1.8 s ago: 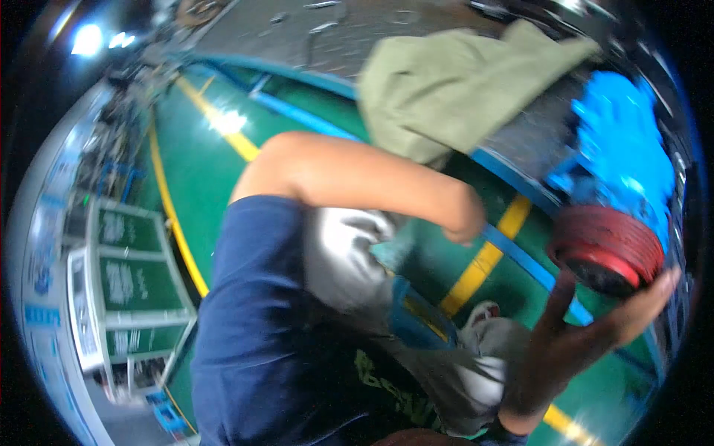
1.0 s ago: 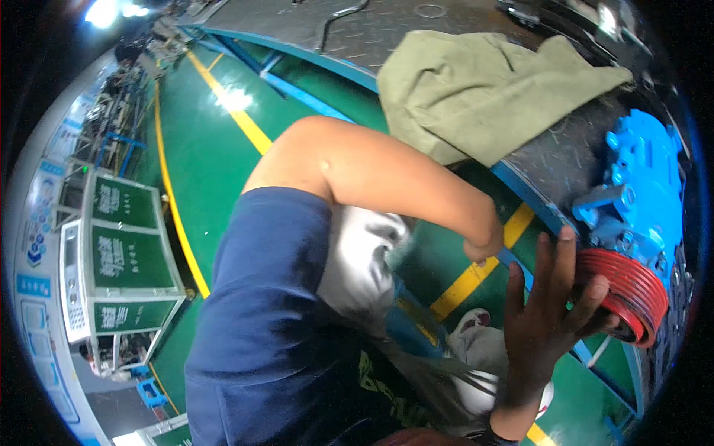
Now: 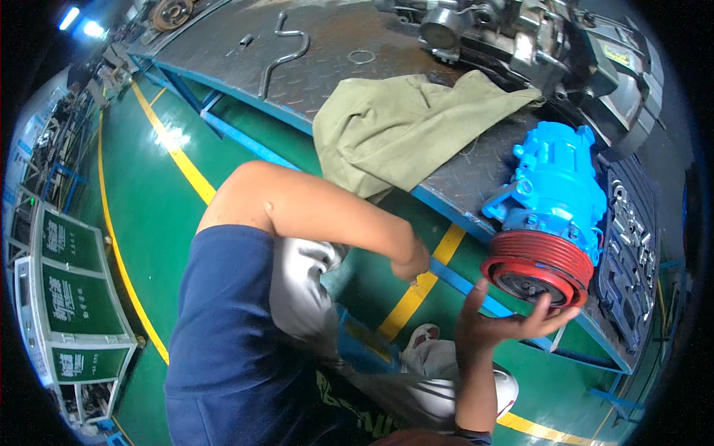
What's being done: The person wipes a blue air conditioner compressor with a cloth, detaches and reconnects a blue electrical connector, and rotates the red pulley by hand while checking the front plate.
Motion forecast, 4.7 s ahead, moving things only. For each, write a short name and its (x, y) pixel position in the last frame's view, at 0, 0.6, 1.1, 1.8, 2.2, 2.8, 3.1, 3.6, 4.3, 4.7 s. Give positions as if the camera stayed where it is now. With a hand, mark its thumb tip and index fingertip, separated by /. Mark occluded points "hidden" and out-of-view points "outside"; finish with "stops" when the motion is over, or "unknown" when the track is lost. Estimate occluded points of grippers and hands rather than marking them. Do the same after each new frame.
red grooved compressor pulley: (538, 269) (530, 265) (558, 262) (542, 269) (532, 273) stops
left hand: (412, 284)/(406, 268) (456, 342)/(473, 336) (517, 302)/(544, 297) (549, 332)/(606, 260) (571, 324)/(632, 211) (644, 282)/(657, 182) (562, 203)/(575, 174) (545, 216)/(561, 199) (555, 219)/(576, 194) (533, 229)/(543, 219)
right hand: (482, 276)/(552, 293) (536, 306)/(551, 302) (551, 304)/(586, 280) (624, 302)/(659, 167) (637, 295)/(639, 145) (627, 274)/(660, 210) (602, 173)/(586, 123) (553, 180)/(543, 178) (551, 179)/(543, 171) (581, 209)/(562, 191)

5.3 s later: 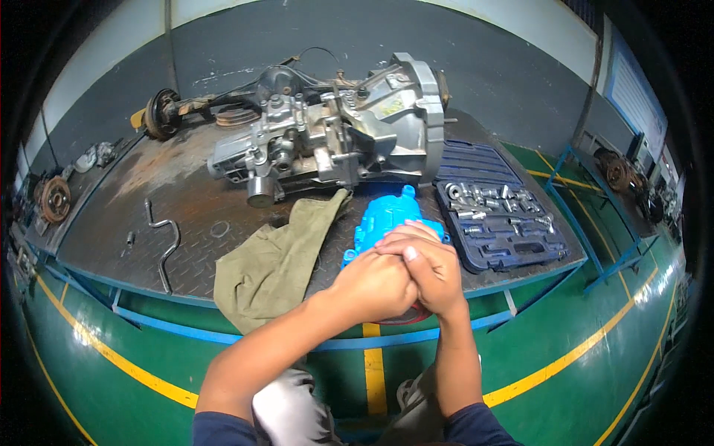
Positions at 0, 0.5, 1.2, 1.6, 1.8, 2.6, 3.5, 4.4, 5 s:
red grooved compressor pulley: (406, 314) (406, 314) (406, 314) (406, 314) (406, 314) (406, 314) (406, 314) (392, 294) (388, 294)
small blue electrical connector: (446, 239) (446, 239) (446, 239) (446, 239) (446, 239) (489, 259) (401, 338) (448, 282) (429, 283)
left hand: (406, 279)/(404, 276) (405, 273)/(400, 273) (420, 267)/(404, 274) (386, 268)/(392, 246) (376, 290)/(387, 263) (388, 315)/(396, 289) (385, 349)/(389, 328) (355, 301)/(365, 275) (349, 299)/(360, 273)
right hand: (402, 251)/(384, 255) (387, 240)/(375, 249) (410, 221)/(394, 236) (441, 255)/(428, 258) (475, 279)/(476, 276) (489, 263)/(493, 257) (403, 357)/(411, 328) (450, 293)/(457, 276) (435, 289)/(442, 281)

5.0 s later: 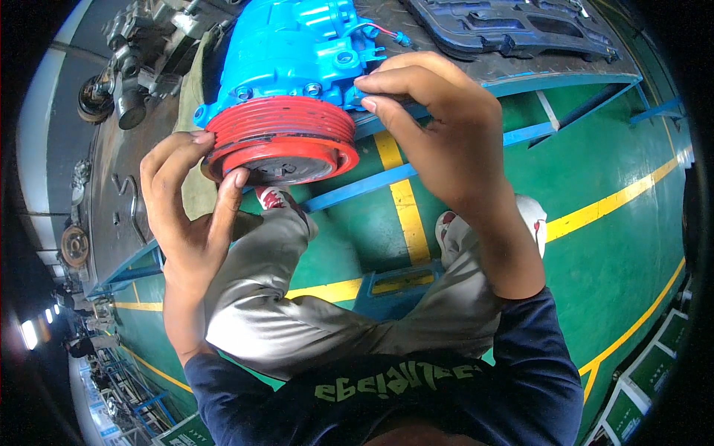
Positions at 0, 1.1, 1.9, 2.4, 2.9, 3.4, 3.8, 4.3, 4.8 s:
red grooved compressor pulley: (281, 140) (280, 138) (282, 139) (282, 138) (281, 141) (278, 141) (282, 140) (279, 140) (317, 123)
left hand: (235, 172)/(203, 140) (234, 171)/(200, 137) (234, 173)/(199, 136) (235, 174)/(199, 139) (232, 176)/(197, 135) (221, 169)/(197, 129) (213, 164)/(207, 133) (209, 167)/(196, 159) (237, 156)/(216, 148)
right hand: (376, 102)/(377, 84) (355, 94)/(374, 78) (358, 105)/(380, 66) (357, 102)/(364, 49) (354, 101)/(375, 73) (377, 110)/(390, 95) (369, 139)/(373, 134) (356, 153)/(365, 142) (396, 134)/(407, 133)

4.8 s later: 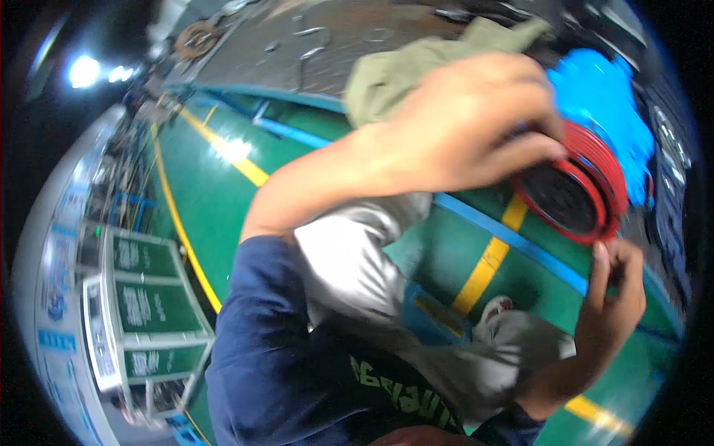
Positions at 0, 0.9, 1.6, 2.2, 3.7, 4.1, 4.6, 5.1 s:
red grooved compressor pulley: (571, 184) (581, 196) (576, 215) (583, 194) (582, 194) (586, 194) stops
left hand: (547, 158)/(541, 133) (584, 179)/(567, 148) (584, 193)/(581, 171) (568, 206)/(594, 142) (555, 176)/(586, 145) (554, 173)/(591, 150) (553, 180)/(595, 151) (557, 184)/(599, 153)
right hand: (599, 246)/(604, 252) (609, 240)/(610, 250) (628, 271)/(654, 242) (604, 228)/(636, 190) (597, 232)/(630, 199) (605, 237)/(634, 209) (609, 232)/(631, 212) (609, 232)/(631, 212)

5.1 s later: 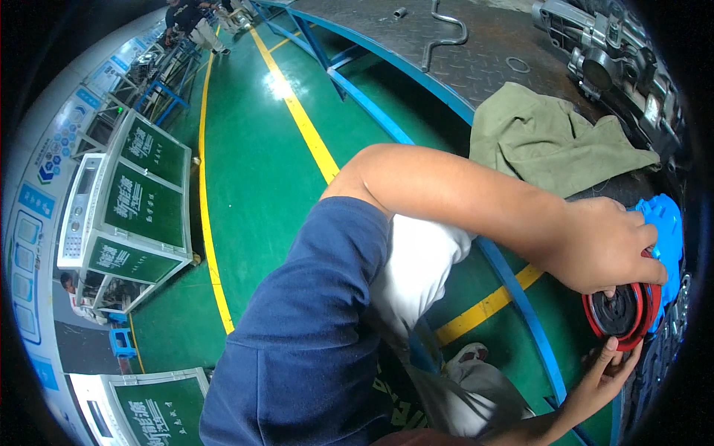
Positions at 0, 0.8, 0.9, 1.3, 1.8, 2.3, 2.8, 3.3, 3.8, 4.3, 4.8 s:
red grooved compressor pulley: (623, 307) (622, 303) (622, 304) (621, 307) (621, 310) (615, 298) (620, 287) (619, 286) (620, 283) (614, 282) (612, 287)
left hand: (615, 291)/(651, 287) (613, 297)/(653, 282) (611, 291)/(649, 275) (612, 295)/(646, 280) (609, 279)/(648, 281) (597, 274)/(645, 272) (583, 260)/(646, 238) (602, 260)/(658, 228) (600, 272)/(658, 234) (595, 265)/(652, 220) (580, 278)/(646, 222)
right hand: (614, 342)/(634, 335) (618, 341)/(636, 334) (618, 336)/(639, 330) (620, 347)/(621, 358) (610, 342)/(612, 353) (605, 356)/(603, 367) (603, 356)/(602, 376) (593, 345)/(598, 358) (599, 347)/(603, 360) (591, 350)/(601, 351) (522, 368)/(598, 313)

